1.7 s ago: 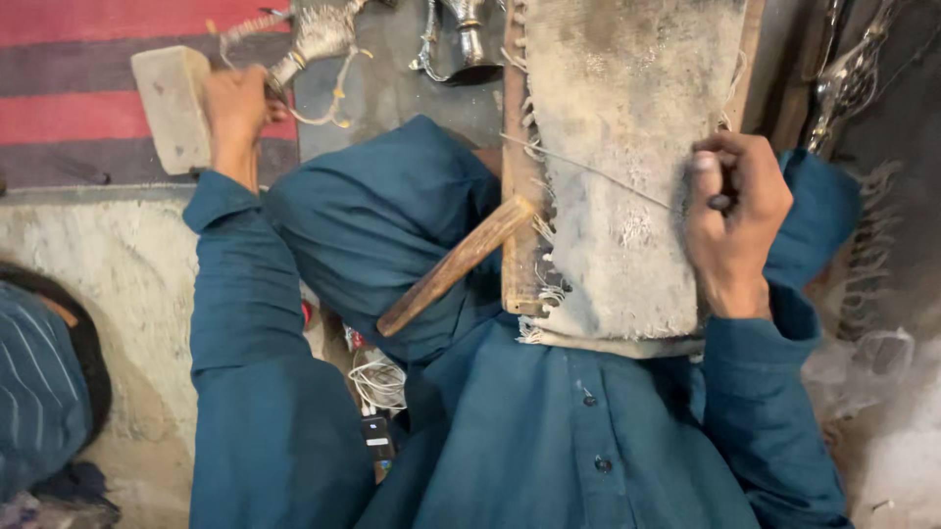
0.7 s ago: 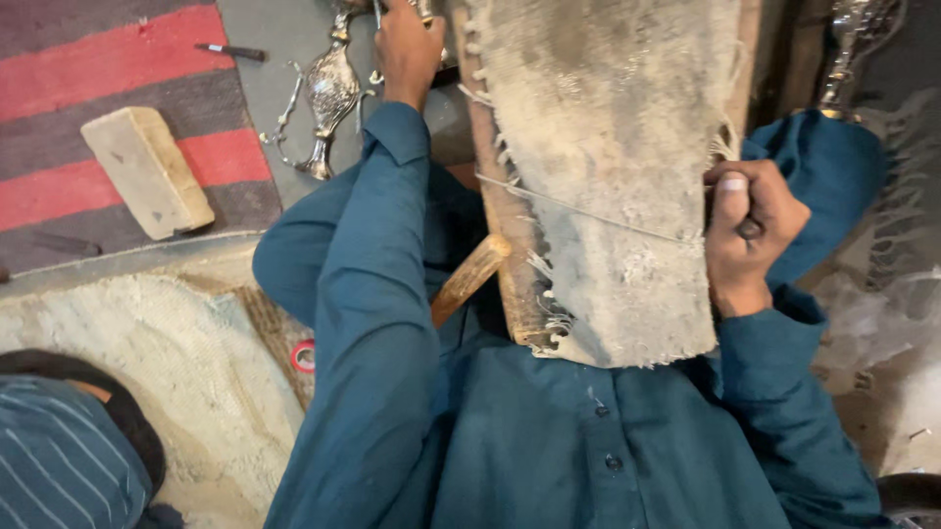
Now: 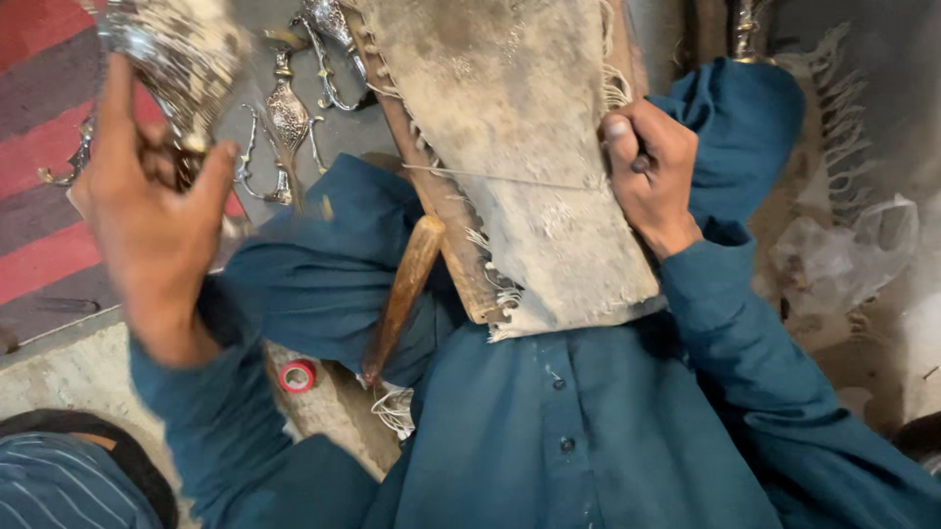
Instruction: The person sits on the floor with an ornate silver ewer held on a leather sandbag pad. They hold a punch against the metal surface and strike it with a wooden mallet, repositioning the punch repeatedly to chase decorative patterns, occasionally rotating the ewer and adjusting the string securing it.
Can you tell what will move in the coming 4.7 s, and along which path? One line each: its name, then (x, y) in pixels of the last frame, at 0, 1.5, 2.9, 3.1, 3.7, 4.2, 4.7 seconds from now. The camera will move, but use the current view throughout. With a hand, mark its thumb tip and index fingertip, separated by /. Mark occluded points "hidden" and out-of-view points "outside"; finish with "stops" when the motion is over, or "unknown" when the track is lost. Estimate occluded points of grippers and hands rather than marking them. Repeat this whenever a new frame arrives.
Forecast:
ornate silver ewer with brass-rimmed base: (176, 56) (521, 201) (493, 163) (493, 163) (477, 160) stops
wooden mallet stick: (401, 298) (401, 298) (401, 298) (401, 298) (401, 298) (433, 315) (323, 295)
metal punch with red tape: (641, 163) (678, 232) (672, 158) (685, 166) (681, 144) (618, 171) (595, 161)
thin securing string: (507, 179) (521, 182) (546, 209) (542, 214) (545, 198) (501, 207) (501, 207)
left hand: (238, 159)/(139, 60) (542, 319)/(549, 265) (477, 216)/(455, 223) (469, 234)/(458, 234) (364, 59)/(370, 49) (433, 279)/(412, 260) (361, 292)/(321, 271)
right hand: (613, 116)/(616, 130) (632, 210)/(635, 203) (665, 117)/(677, 135) (656, 121)/(688, 128) (656, 138)/(681, 141) (615, 181)/(620, 161) (580, 181)/(593, 154)

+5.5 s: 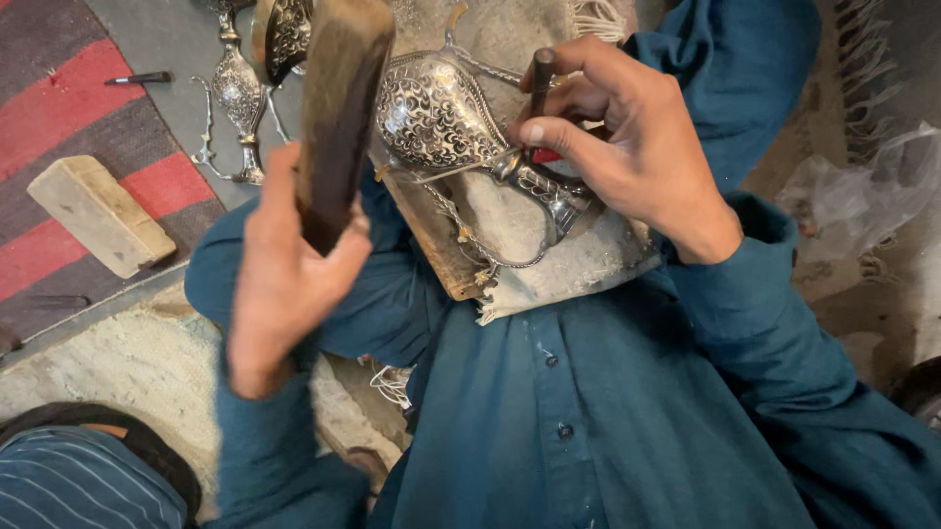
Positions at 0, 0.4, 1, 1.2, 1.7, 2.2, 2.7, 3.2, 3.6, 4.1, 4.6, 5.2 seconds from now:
wooden mallet stick: (335, 140) (348, 89) (339, 76) (346, 73) (362, 75) (309, 53) (299, 52) (315, 36) (369, 90) (285, 141) (381, 104) (386, 95)
left hand: (357, 217)/(321, 163) (326, 162)/(316, 63) (338, 134)/(332, 22) (338, 133)/(337, 17) (323, 120)/(324, 19) (323, 106)/(311, 2) (326, 110)/(303, 5) (332, 125)/(333, 1) (325, 152)/(333, 40) (393, 217)/(357, 165) (353, 197)/(341, 106) (347, 158)/(364, 38)
right hand: (535, 127)/(547, 69) (532, 131)/(547, 73) (528, 134)/(540, 67) (527, 134)/(533, 83) (525, 136)/(519, 92) (523, 138)/(514, 100) (522, 139)/(521, 101) (527, 137)/(519, 95) (541, 133)/(527, 96) (545, 129)/(538, 74) stops

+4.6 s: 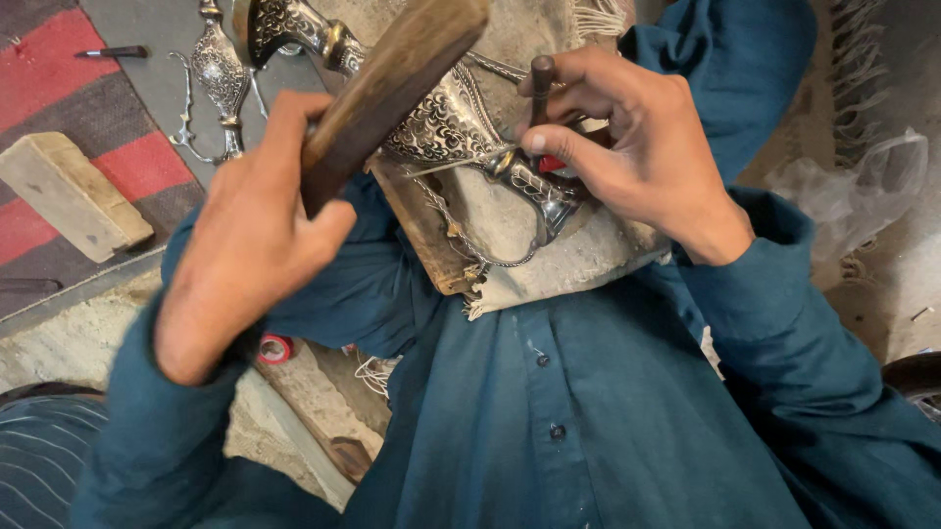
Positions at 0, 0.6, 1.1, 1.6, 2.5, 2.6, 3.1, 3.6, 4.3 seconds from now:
wooden mallet stick: (368, 110) (370, 102) (317, 72) (324, 79) (381, 106) (339, 74) (307, 80) (231, 320) (320, 204)
metal punch with red tape: (540, 106) (534, 117) (530, 122) (529, 125) (529, 128) (526, 126) (560, 123) (529, 140) (542, 171)
left hand: (338, 200)/(325, 107) (331, 163)/(350, 42) (314, 143)/(307, 20) (329, 152)/(333, 35) (333, 160)/(343, 46) (327, 155)/(322, 31) (282, 168)/(265, 69) (376, 272)/(309, 271) (373, 262)/(332, 225)
right hand: (531, 138)/(537, 83) (529, 145)/(532, 81) (524, 151)/(522, 94) (523, 157)/(517, 101) (531, 154)/(517, 104) (530, 157)/(519, 102) (560, 139)/(551, 104) (526, 164)/(529, 117) (531, 184)/(544, 152)

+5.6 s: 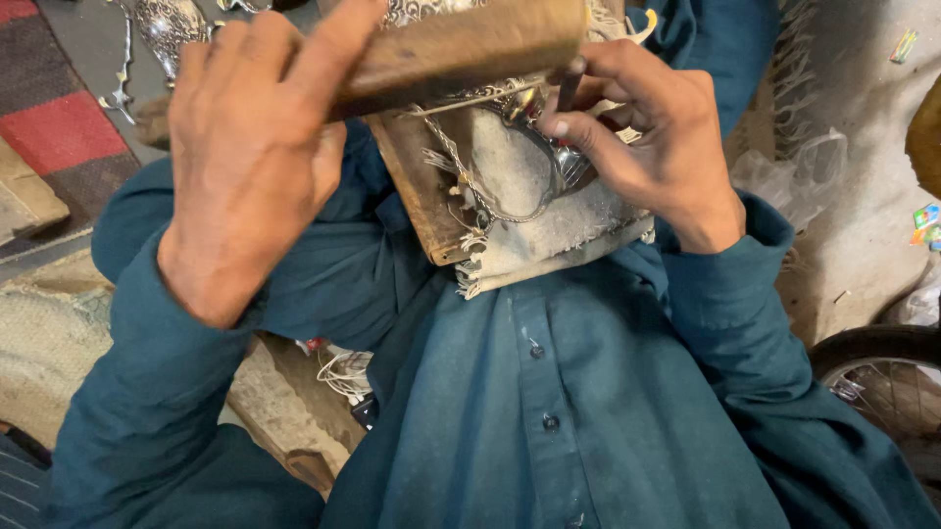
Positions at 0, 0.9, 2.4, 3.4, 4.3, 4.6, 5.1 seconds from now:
wooden mallet stick: (390, 71) (374, 64) (387, 93) (325, 74) (397, 98) (362, 95) (279, 122)
metal punch with red tape: (566, 97) (560, 99) (555, 102) (551, 102) (546, 112) (551, 103) (559, 84)
left hand: (331, 127)/(352, 10) (333, 126)/(367, 9) (321, 153)/(349, 27) (330, 145)/(358, 38) (335, 136)/(335, 48) (315, 130)/(330, 37) (372, 183)/(314, 124)
right hand: (554, 121)/(564, 77) (549, 128)/(556, 78) (546, 109)/(559, 67) (543, 118)/(548, 78) (541, 123)/(548, 89) (552, 118)/(558, 80) (551, 102)/(557, 59)

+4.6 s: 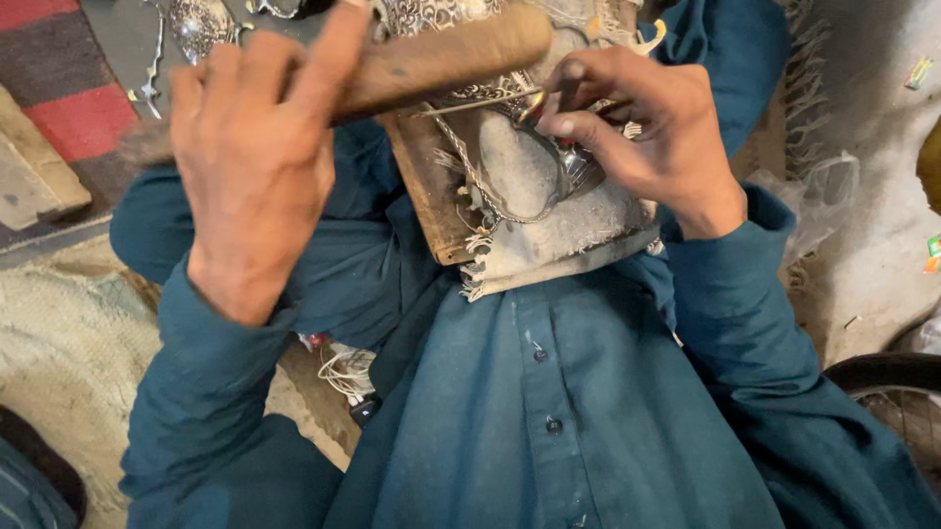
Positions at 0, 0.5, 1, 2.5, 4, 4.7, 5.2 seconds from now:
wooden mallet stick: (375, 81) (291, 106) (390, 74) (380, 49) (381, 49) (207, 113) (383, 53)
metal punch with red tape: (565, 100) (574, 80) (576, 85) (565, 84) (563, 82) (562, 67) (565, 72)
left hand: (326, 115)/(346, 18) (380, 174)/(326, 111) (334, 153)/(332, 35) (315, 104)/(327, 6) (318, 101)/(357, 0) (395, 164)/(347, 105) (311, 124)/(316, 6)
right hand: (565, 115)/(573, 76) (565, 100)/(573, 54) (559, 98)/(579, 55) (552, 104)/(558, 60) (558, 102)/(560, 59) (558, 91)/(566, 41) (552, 88)/(572, 40)

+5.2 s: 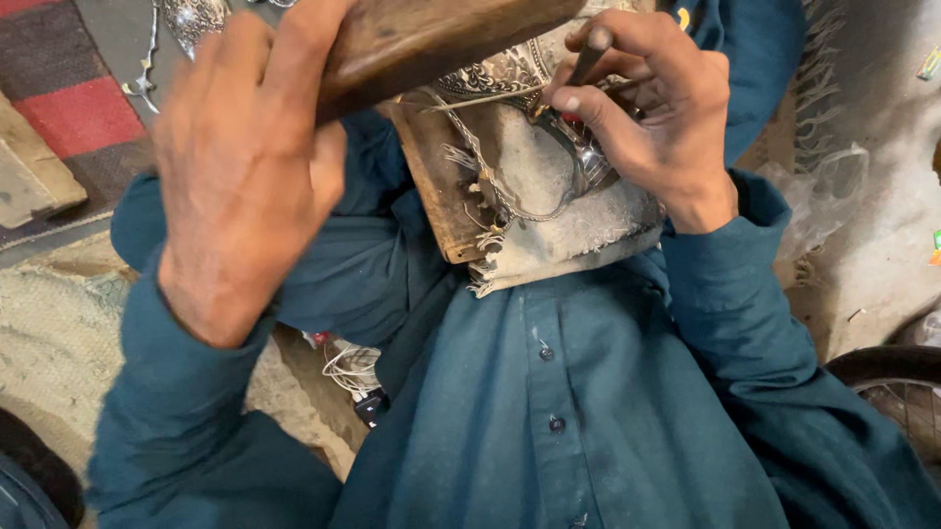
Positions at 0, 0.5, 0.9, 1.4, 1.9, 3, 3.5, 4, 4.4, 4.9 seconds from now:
wooden mallet stick: (397, 51) (382, 47) (383, 46) (381, 36) (406, 31) (232, 179) (334, 130) (338, 93) (393, 71) (408, 49)
metal punch with red tape: (582, 69) (578, 73) (576, 74) (576, 69) (575, 70) (547, 56) (541, 50) (536, 58) stops
left hand: (321, 124)/(330, 4) (288, 109)/(344, 26) (289, 100)/(319, 35) (286, 97)/(313, 13) (311, 97)/(324, 14) (415, 188)/(353, 130) (390, 198)/(345, 163) (363, 153)/(301, 63) (369, 152)/(361, 33) (355, 131)/(337, 13)
right hand: (568, 85)/(591, 36) (566, 85)/(586, 27) (565, 86)/(587, 38) (559, 87)/(578, 34) (563, 93)/(575, 38) (562, 83)/(557, 39) (556, 94)/(546, 30) (552, 99)/(542, 29) (553, 97)/(549, 34) (547, 93)/(547, 37)

